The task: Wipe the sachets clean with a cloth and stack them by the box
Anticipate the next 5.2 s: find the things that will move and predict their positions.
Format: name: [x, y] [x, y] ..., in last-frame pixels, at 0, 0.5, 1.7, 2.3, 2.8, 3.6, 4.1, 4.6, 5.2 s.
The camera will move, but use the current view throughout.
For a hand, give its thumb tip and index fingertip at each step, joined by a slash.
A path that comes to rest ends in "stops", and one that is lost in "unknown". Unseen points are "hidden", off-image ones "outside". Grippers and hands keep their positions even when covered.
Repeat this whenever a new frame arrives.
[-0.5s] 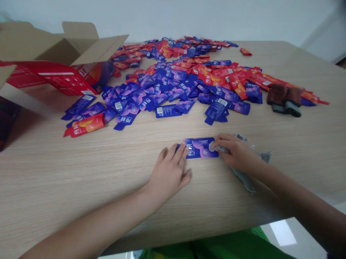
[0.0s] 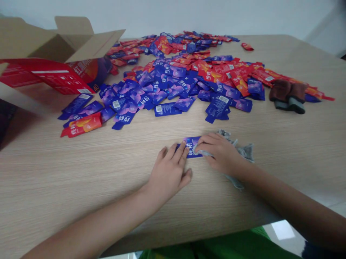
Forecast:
grey cloth: [234, 155] [249, 163] [233, 158] [239, 161] [233, 163] [235, 167] [248, 165] [241, 162] [236, 162]
purple sachet: [194, 147] [201, 145] [203, 151] [202, 154] [200, 155] [202, 155] [209, 153] [203, 155] [201, 157]
left hand: [189, 169]/[188, 149] [188, 147]/[187, 152] [196, 181]/[192, 159] [196, 176]/[193, 165] [196, 174]/[194, 159] [195, 175]/[197, 160] stops
right hand: [206, 153]/[195, 154] [225, 140]/[220, 140] [219, 136]/[214, 133] [217, 149]/[205, 147] [209, 152]/[202, 152] [214, 159]/[203, 160] [229, 143]/[223, 144] [212, 149]/[202, 146] [206, 158]/[195, 154]

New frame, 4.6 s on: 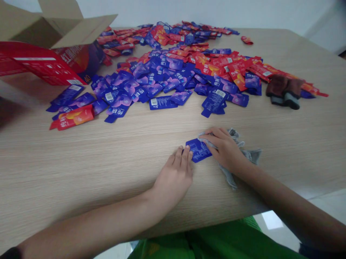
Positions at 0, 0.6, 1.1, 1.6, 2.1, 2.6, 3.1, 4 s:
grey cloth: [235, 155] [230, 156] [243, 163] [248, 162] [229, 152] [233, 158] [241, 157] [242, 163]
right hand: [207, 143]/[197, 140] [201, 151]/[189, 148] [220, 148]/[206, 144] [222, 150]/[210, 149] [198, 148]/[188, 146] [213, 138]/[203, 135] [215, 141]/[206, 139] [219, 146]/[209, 144]

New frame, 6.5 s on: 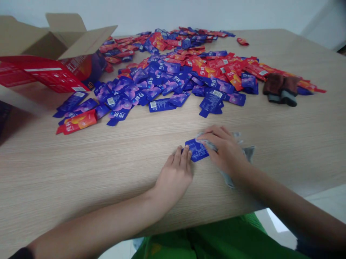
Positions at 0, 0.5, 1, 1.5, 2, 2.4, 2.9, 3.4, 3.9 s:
grey cloth: [230, 156] [247, 155] [233, 152] [241, 160] [250, 158] [231, 148] [244, 155] [235, 153] [229, 157]
right hand: [205, 143]/[198, 142] [217, 140]/[208, 134] [204, 149]/[194, 149] [218, 142]/[212, 140] [220, 147]/[215, 146] [203, 145]/[195, 144] [217, 136]/[214, 136] [205, 145]/[198, 143] [208, 138]/[202, 138]

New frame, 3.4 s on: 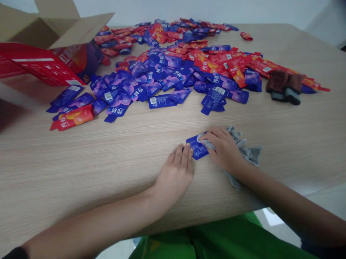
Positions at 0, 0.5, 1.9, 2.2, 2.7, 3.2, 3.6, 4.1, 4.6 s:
grey cloth: [238, 151] [231, 155] [244, 157] [251, 156] [235, 146] [241, 154] [236, 149] [238, 157] [252, 155]
purple sachet: [198, 145] [200, 145] [204, 143] [202, 142] [196, 146] [206, 144] [198, 146] [205, 145] [206, 144]
right hand: [207, 143]/[199, 141] [210, 136]/[204, 136] [224, 139]/[216, 137] [218, 151]/[208, 149] [203, 140]/[196, 139] [218, 133]/[213, 135] [205, 146]/[196, 144] [216, 138]/[208, 137] [224, 138]/[218, 136]

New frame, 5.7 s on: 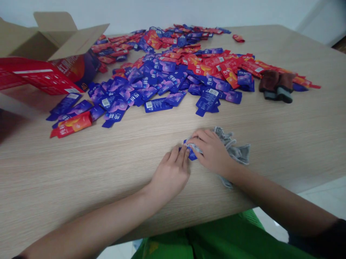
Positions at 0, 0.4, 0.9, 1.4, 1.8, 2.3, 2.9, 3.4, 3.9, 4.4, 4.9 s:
grey cloth: [228, 150] [244, 155] [232, 151] [228, 159] [242, 160] [242, 160] [248, 151] [175, 146] [158, 141] [193, 134] [232, 129]
purple sachet: [191, 151] [200, 146] [195, 148] [197, 147] [200, 146] [198, 144] [202, 141] [133, 137] [78, 124] [70, 129] [70, 129]
purple sachet: [175, 99] [175, 99] [175, 99] [175, 99] [175, 99] [175, 99] [175, 99] [175, 99] [175, 99] [175, 99] [182, 103]
left hand: [186, 167]/[188, 152] [185, 167]/[188, 151] [185, 167]/[187, 152] [185, 167]/[187, 151] [184, 167]/[188, 151] [185, 167]/[188, 151] [202, 150]/[194, 135] [116, 149]/[128, 137] [79, 135]/[75, 122] [135, 113]/[139, 112] [193, 110]/[181, 105]
right hand: [194, 146]/[188, 145] [214, 140]/[207, 137] [201, 152]/[188, 148] [206, 144]/[195, 140] [215, 145]/[205, 143] [208, 151]/[198, 151] [220, 145]/[208, 133] [157, 147]/[138, 144] [135, 146]/[125, 140] [181, 134]/[164, 128] [216, 128]/[203, 120]

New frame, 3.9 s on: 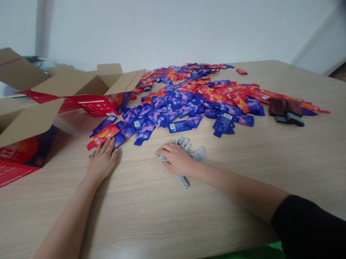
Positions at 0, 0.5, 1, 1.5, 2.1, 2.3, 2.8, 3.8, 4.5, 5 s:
grey cloth: [184, 157] [216, 152] [252, 149] [254, 150] [233, 160] [241, 161] [239, 160] [246, 158] [245, 160] [253, 169]
purple sachet: [193, 122] [193, 122] [201, 124] [224, 159] [210, 166] [213, 162] [218, 160] [212, 160] [212, 162] [221, 158]
left hand: [117, 149]/[114, 138] [164, 132]/[166, 131] [213, 130]/[201, 125] [213, 159]/[223, 153] [213, 181]/[208, 164] [213, 181]/[208, 163] stops
right hand: [164, 161]/[156, 155] [205, 152]/[190, 145] [236, 147]/[223, 139] [236, 147]/[223, 141] [214, 157]/[206, 155] [219, 159]/[211, 155] [230, 148]/[222, 143] [216, 157]/[209, 156] [215, 158]/[211, 159] [234, 153]/[232, 155]

